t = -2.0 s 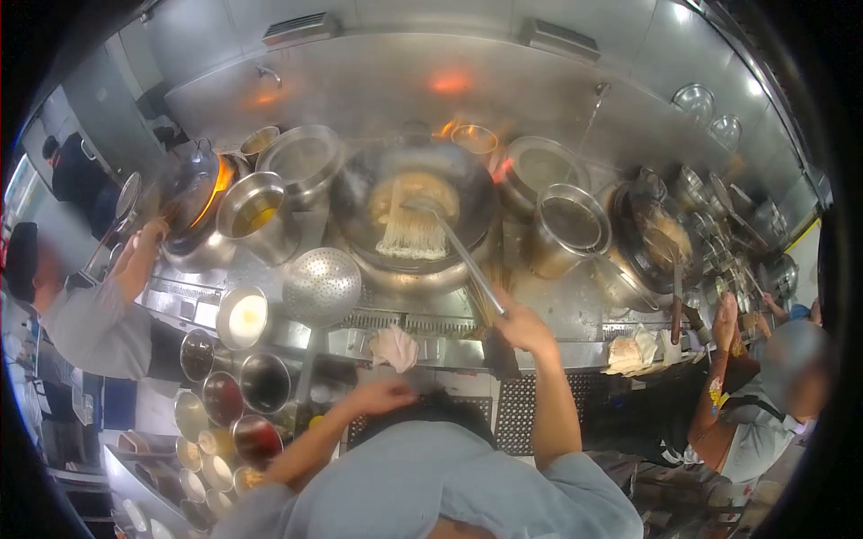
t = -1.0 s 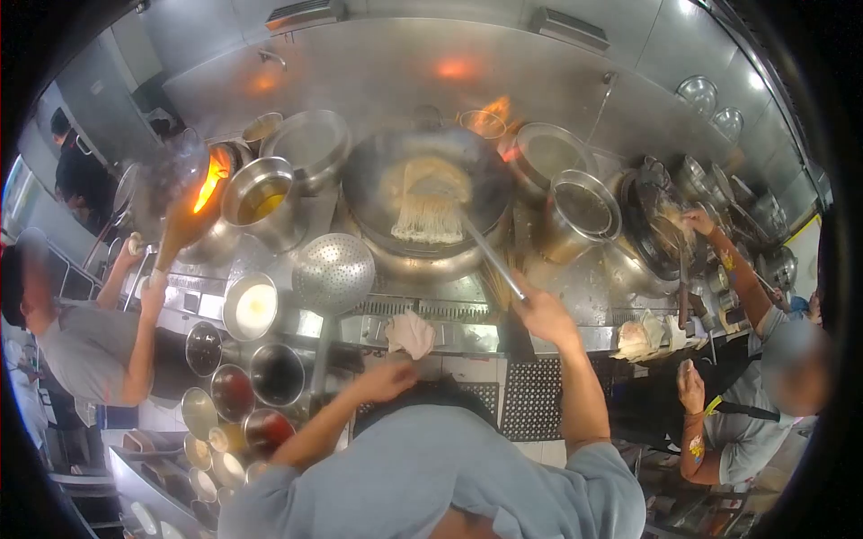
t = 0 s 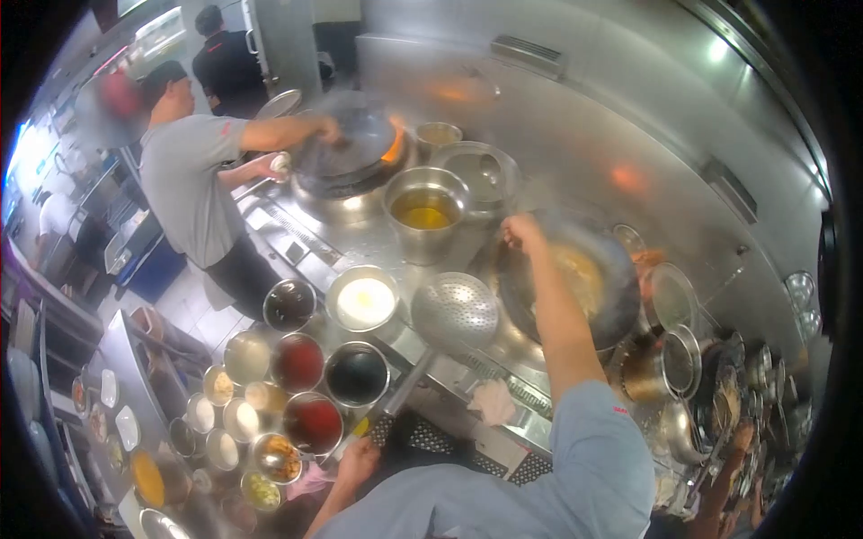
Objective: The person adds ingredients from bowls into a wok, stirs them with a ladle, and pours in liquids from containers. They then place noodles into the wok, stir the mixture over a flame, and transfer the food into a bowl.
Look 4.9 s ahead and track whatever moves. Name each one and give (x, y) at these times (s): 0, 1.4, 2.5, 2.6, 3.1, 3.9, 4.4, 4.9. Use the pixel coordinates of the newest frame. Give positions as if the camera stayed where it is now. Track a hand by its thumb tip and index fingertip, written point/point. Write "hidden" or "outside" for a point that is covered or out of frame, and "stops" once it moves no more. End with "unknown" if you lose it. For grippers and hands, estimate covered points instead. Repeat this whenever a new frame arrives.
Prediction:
long-handled metal ladle: (496, 199) (470, 376) (606, 325) (612, 340) (604, 345) (608, 345) (611, 351) (601, 340)
left hand: (376, 449)/(373, 456) (477, 401)/(472, 404) (542, 376)/(545, 359) (526, 391)/(529, 378) (519, 403)/(522, 392) (547, 319)/(547, 309) (569, 321)/(587, 307) (549, 304)/(547, 297)
right hand: (504, 222)/(505, 223) (484, 352)/(484, 353) (595, 411)/(602, 379) (604, 421)/(616, 390) (611, 405)/(619, 375) (609, 409)/(617, 383) (597, 412)/(608, 390) (598, 391)/(607, 363)

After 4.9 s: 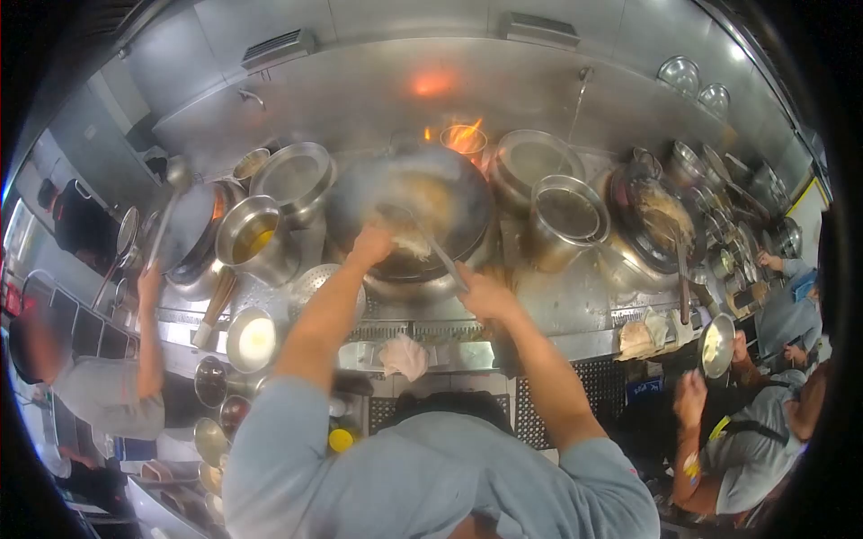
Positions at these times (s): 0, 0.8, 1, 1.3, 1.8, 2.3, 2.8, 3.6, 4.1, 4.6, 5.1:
long-handled metal ladle: (436, 248) (438, 252) (423, 252) (416, 252) (456, 252) (477, 200) (455, 230) hidden hidden (444, 318) (452, 257)
bundle of white noodles: (409, 239) (412, 241) (413, 241) (413, 236) (410, 224) (421, 216) (404, 222) stops
beige cloth: hidden hidden hidden hidden hidden hidden hidden outside outside outside (334, 436)
left hand: (393, 245)/(389, 240) (388, 252)/(405, 248) (392, 250)/(408, 245) (392, 247)/(407, 242) (402, 211)/(399, 198) (412, 201)/(406, 185) (344, 251)/(346, 253) (353, 510)/(356, 504) outside outside (329, 446)/(328, 435)
right hand: (464, 296)/(463, 264) (480, 309)/(476, 276) (467, 306)/(461, 272) (462, 301)/(452, 265) (474, 303)/(475, 275) (483, 289)/(495, 263) (484, 290)/(475, 255) (451, 308)/(436, 282) (363, 528)/(351, 521) (398, 436)/(384, 412) (490, 343)/(491, 307)

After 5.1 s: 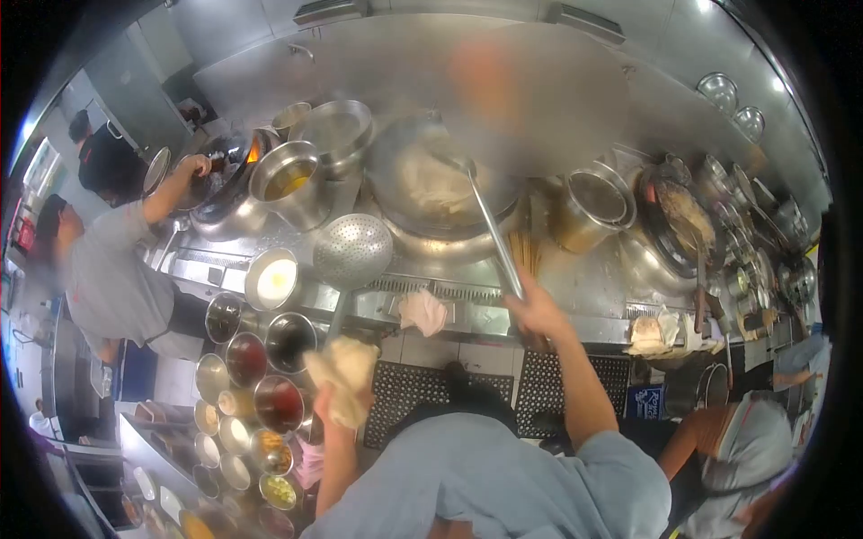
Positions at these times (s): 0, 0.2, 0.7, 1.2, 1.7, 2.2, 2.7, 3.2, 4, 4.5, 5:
long-handled metal ladle: (484, 209) (487, 218) (452, 202) (470, 223) (483, 194) (447, 193) (477, 217) (469, 211) (445, 209) (479, 198) (455, 202)
beige cloth: (344, 377) (374, 374) (420, 230) (420, 232) (418, 228) stops
left hand: (339, 384)/(340, 373) (354, 363)/(373, 351) (421, 214)/(429, 218) (420, 224)/(427, 223) (421, 219)/(427, 217) stops
right hand: (512, 296)/(515, 263) (525, 283)/(520, 252) (478, 244)/(476, 215) (487, 267)/(486, 242) (476, 244)/(483, 224) (452, 226)/(451, 217) (479, 249)/(481, 234) (481, 262)/(482, 242) (461, 261)/(467, 235) (479, 215)/(479, 204) (499, 247)/(483, 211)

